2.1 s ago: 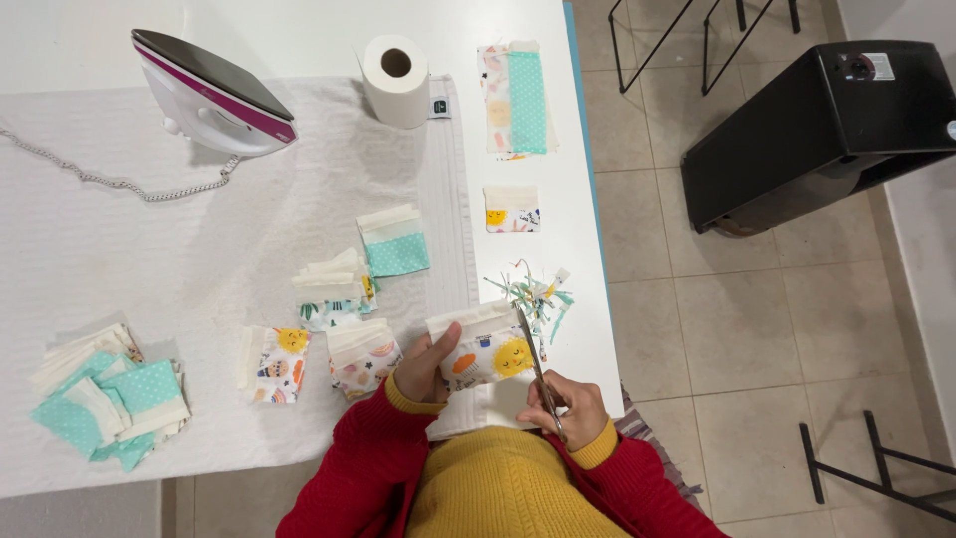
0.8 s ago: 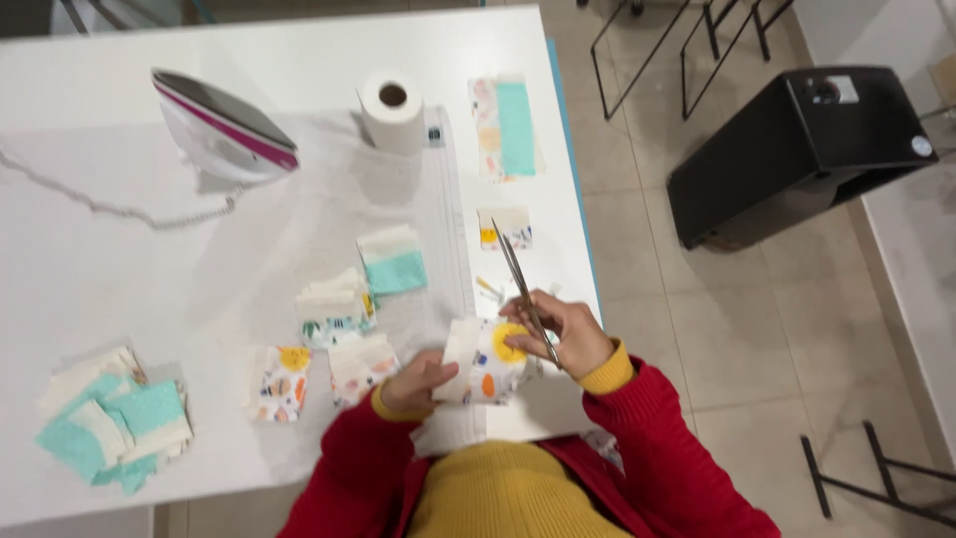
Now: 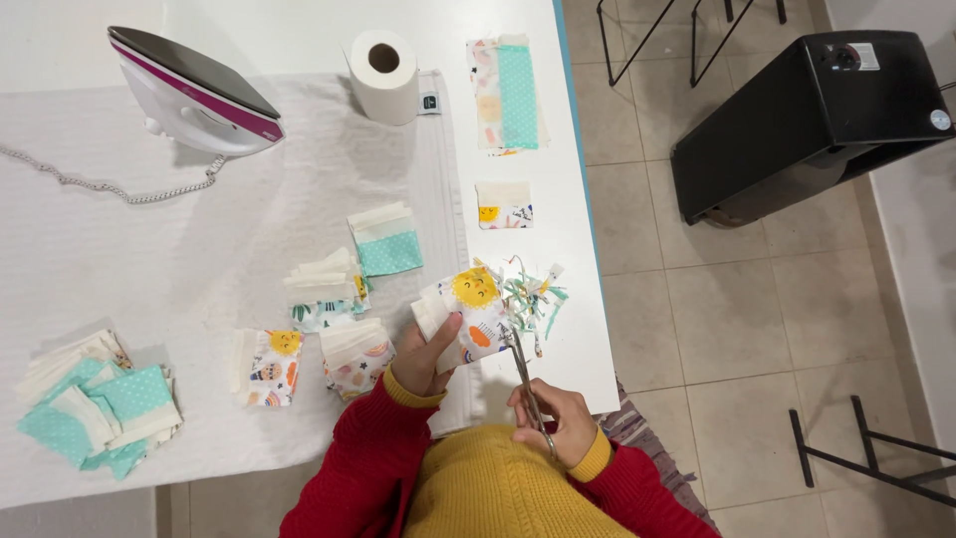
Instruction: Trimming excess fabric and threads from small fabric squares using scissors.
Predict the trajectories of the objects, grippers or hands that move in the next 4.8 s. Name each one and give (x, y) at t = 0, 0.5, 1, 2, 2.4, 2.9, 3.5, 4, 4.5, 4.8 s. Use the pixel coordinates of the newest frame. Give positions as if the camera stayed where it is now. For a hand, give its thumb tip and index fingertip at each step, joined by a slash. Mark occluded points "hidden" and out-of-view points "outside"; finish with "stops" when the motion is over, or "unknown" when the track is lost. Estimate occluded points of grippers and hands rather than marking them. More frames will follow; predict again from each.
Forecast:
metal scissors: (526, 384) (528, 378) (526, 377) (534, 367) (536, 365) (539, 366) (577, 351) (560, 359) (554, 358) (523, 345)
sun-print fabric square: (463, 315) (467, 322) (469, 325) (489, 331) (496, 340) (500, 345) (448, 369) (356, 366) stops
sun and rainbow print fabric square: (267, 366) (267, 366) (267, 366) (267, 366) (267, 366) (267, 366) (267, 366) (267, 366) (262, 362) (318, 355)
left hand: (453, 321)/(466, 304) (458, 326)/(472, 311) (460, 330)/(476, 315) (475, 337)/(491, 327) (484, 345)/(499, 341) (489, 347)/(504, 343) (455, 366)/(448, 357) (294, 333)/(269, 316) (264, 338)/(254, 336) (301, 334)/(311, 323)
right hand: (510, 438)/(516, 410) (510, 431)/(518, 403) (507, 427)/(513, 400) (517, 416)/(527, 404) (513, 408)/(525, 393) (517, 408)/(535, 406) (558, 378)/(560, 373) (548, 379)/(548, 382) (545, 375)/(540, 379) (500, 383)/(501, 370)

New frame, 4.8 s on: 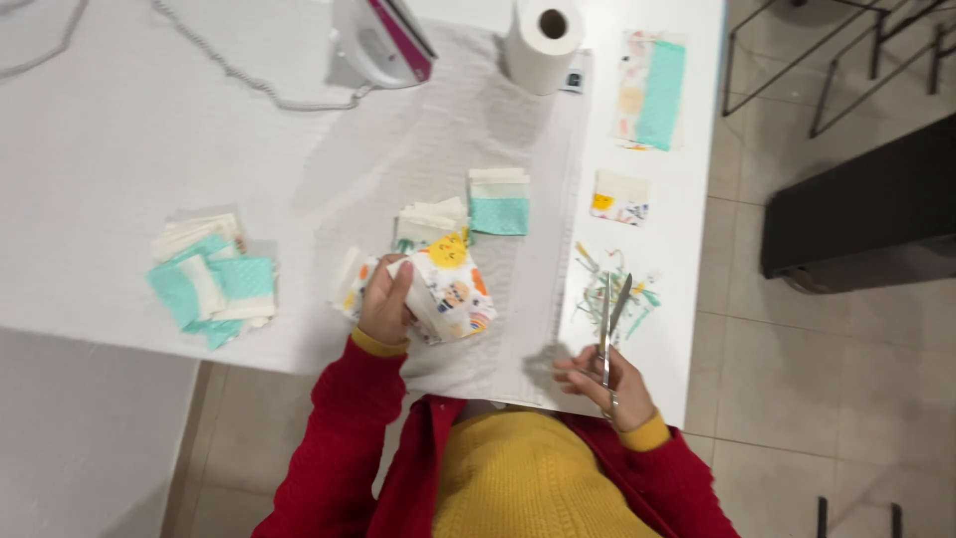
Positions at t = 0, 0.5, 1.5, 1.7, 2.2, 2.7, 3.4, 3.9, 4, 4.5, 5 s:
metal scissors: (606, 344) (639, 313) (597, 367) (595, 365) (596, 369) (609, 369) (615, 365) (640, 367) (630, 377) (621, 363) (629, 364)
sun and rainbow print fabric square: (445, 287) (579, 301) (597, 295) (597, 296) (602, 301) (608, 313) (616, 324) (540, 314) (492, 307) (454, 302) (457, 312)
left hand: (404, 267)/(414, 259) (511, 286)/(518, 271) (554, 300)/(570, 270) (552, 304)/(566, 273) (558, 307)/(567, 275) (564, 315)/(580, 291) (572, 325)/(585, 299) (521, 330)/(518, 315) (489, 323)/(482, 309) (432, 313)/(454, 292) (372, 273)/(337, 250)
right hand: (574, 373)/(577, 361) (583, 322)/(612, 319) (560, 407)/(574, 392) (555, 406)/(577, 393) (559, 404)/(587, 405) (572, 398)/(593, 389) (573, 395)/(598, 403) (636, 385)/(617, 389) (635, 377)/(612, 400) (613, 373)/(602, 395) (618, 373)/(611, 392)

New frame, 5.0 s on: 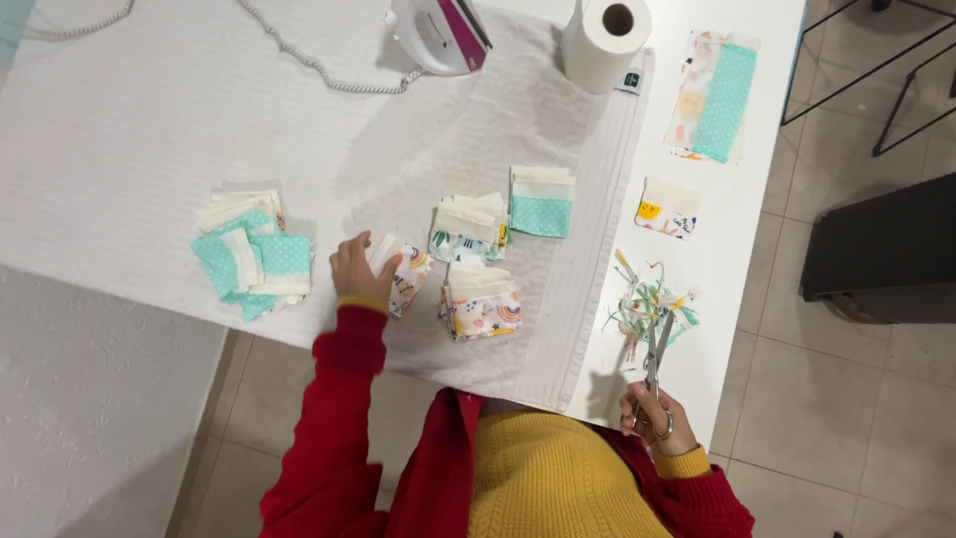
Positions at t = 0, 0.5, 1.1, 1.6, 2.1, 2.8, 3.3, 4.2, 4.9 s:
metal scissors: (653, 374) (650, 373) (671, 321) (628, 373) (641, 365) (632, 412) (630, 411) (632, 407) (634, 398)
pink pastel print fabric square: (403, 275) (399, 268) (588, 336) (594, 351) (586, 331) (612, 346) (606, 347) (616, 355) (642, 365)
left hand: (398, 260)/(366, 234) (396, 262)/(390, 257) (568, 339)/(572, 286) (542, 302)/(581, 349) (551, 309)/(565, 305) (557, 335)/(582, 326) (562, 326)/(586, 317) (568, 332)/(596, 322) (581, 352)/(603, 341)
right hand: (640, 382)/(631, 400) (638, 383)/(630, 401) (606, 336)/(635, 339) (591, 381)/(599, 368) (629, 376)/(609, 391) (605, 453)/(617, 437) (602, 452)/(620, 443) (604, 454)/(621, 441) (603, 428)/(626, 435)

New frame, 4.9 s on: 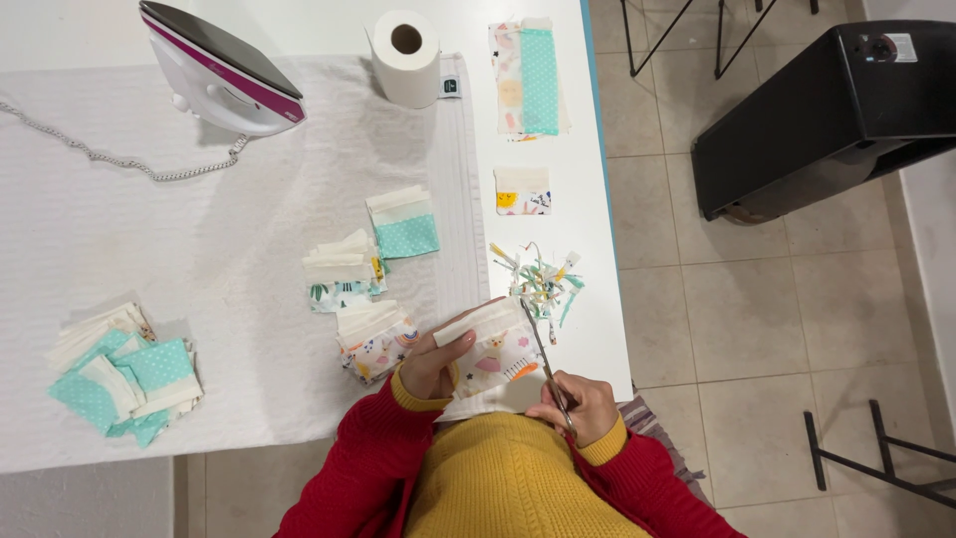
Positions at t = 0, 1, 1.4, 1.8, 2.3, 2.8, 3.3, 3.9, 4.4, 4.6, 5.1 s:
metal scissors: (547, 369) (552, 338) (552, 343) (544, 349) (534, 387) (568, 385) (568, 390) (559, 379) (560, 373) (565, 368) (557, 342)
pink pastel print fabric square: (487, 347) (474, 372) (367, 329) (417, 322) (472, 313) (509, 330) (510, 334) (513, 339) (518, 343) (526, 350) (511, 349)
left hand: (467, 349)/(479, 332) (472, 361)/(469, 347) (371, 323)/(367, 315) (409, 312)/(428, 305) (438, 314)/(464, 305) (464, 319)/(489, 302) (462, 317)/(490, 301) (467, 329)/(493, 313) (474, 330)/(502, 321) (482, 337)/(509, 328) (481, 338)/(501, 330)
right hand: (528, 408)/(551, 406) (537, 362)/(543, 357) (545, 380)/(551, 368) (531, 385)/(537, 381) (515, 442)/(528, 413) (550, 437)/(564, 410) (548, 435)/(571, 420) (532, 425)/(556, 407) (533, 419)/(557, 407) (537, 405)/(548, 384) (536, 381)/(548, 382)

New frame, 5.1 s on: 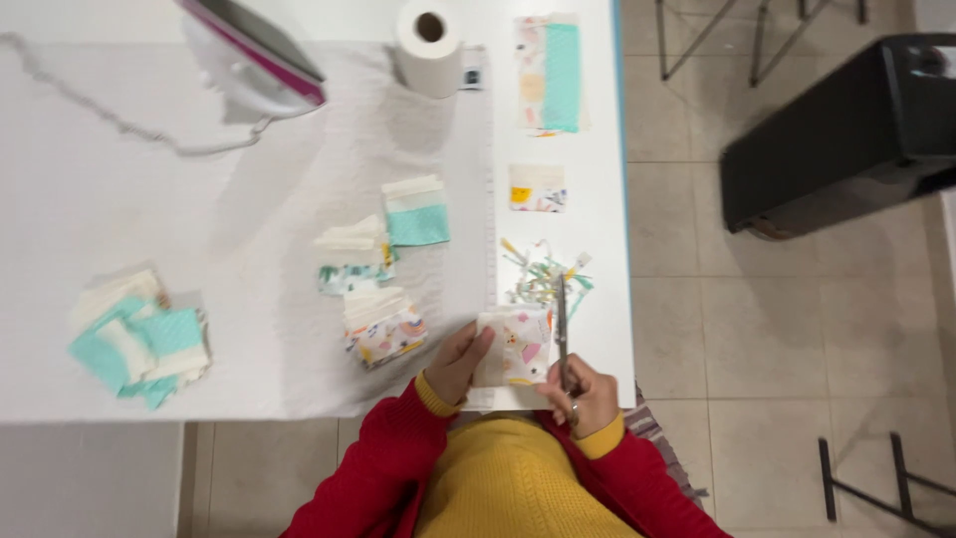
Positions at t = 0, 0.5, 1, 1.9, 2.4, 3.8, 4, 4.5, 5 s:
metal scissors: (563, 347) (586, 342) (591, 342) (584, 296) (599, 298) (554, 378) (554, 377) stops
pink pastel print fabric square: (512, 347) (397, 325) (389, 330) stops
teal polka-dot fabric square: (175, 342) (175, 342) (182, 325) (488, 318) (497, 331) (517, 295) stops
left hand: (486, 334)/(506, 329) (406, 308)/(400, 295) (223, 309)/(216, 291) (451, 308)/(462, 293) (493, 330)/(514, 318) (482, 296)/(506, 275) stops
right hand: (537, 384)/(551, 386) (572, 367)/(575, 375) (581, 354)/(576, 371) (533, 326)/(561, 320) (563, 330)/(576, 318) (523, 424)/(536, 394) (524, 424)/(535, 394) (525, 418)/(535, 389) (525, 413)/(545, 403)

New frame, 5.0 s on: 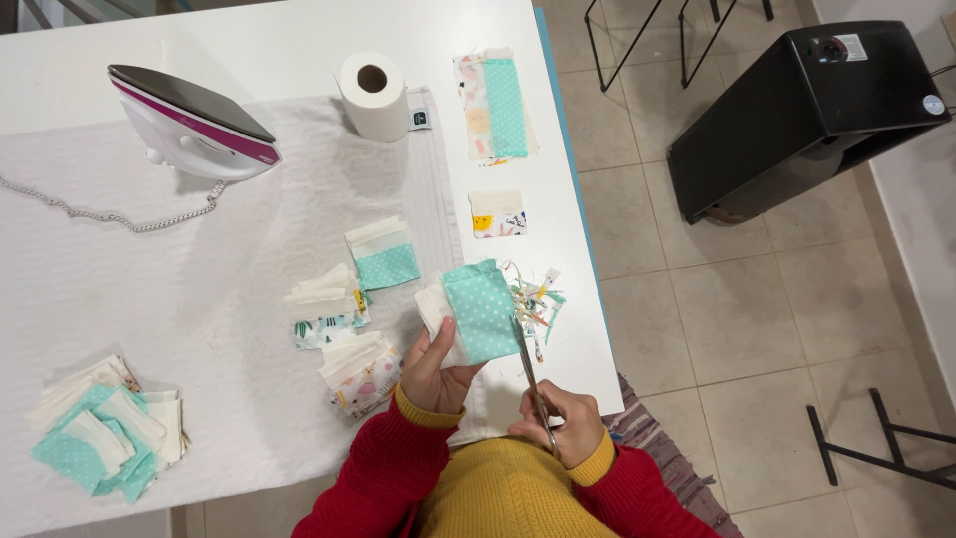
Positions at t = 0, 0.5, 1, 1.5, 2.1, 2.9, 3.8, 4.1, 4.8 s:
metal scissors: (532, 381) (532, 378) (534, 368) (535, 363) (536, 358) (530, 333) (574, 313) (549, 382) (542, 395)
teal polka-dot fabric square: (472, 314) (476, 315) (484, 323) (489, 330) (489, 330) (456, 338) (498, 359) (481, 349) (482, 354)
left hand: (442, 319)/(467, 299) (450, 324)/(472, 304) (457, 330)/(476, 313) (463, 337)/(484, 322) (464, 337)/(484, 320) (438, 342)/(443, 319) (482, 352)/(500, 348) (462, 342)/(478, 327) (461, 344)/(484, 330)
right hand: (510, 429)/(527, 416) (516, 430)/(533, 420) (510, 412)/(530, 406) (512, 407)/(523, 388) (510, 398)/(526, 388) (516, 368)/(521, 370) (532, 355)/(547, 335) (538, 442)/(536, 400) (526, 447)/(533, 418)

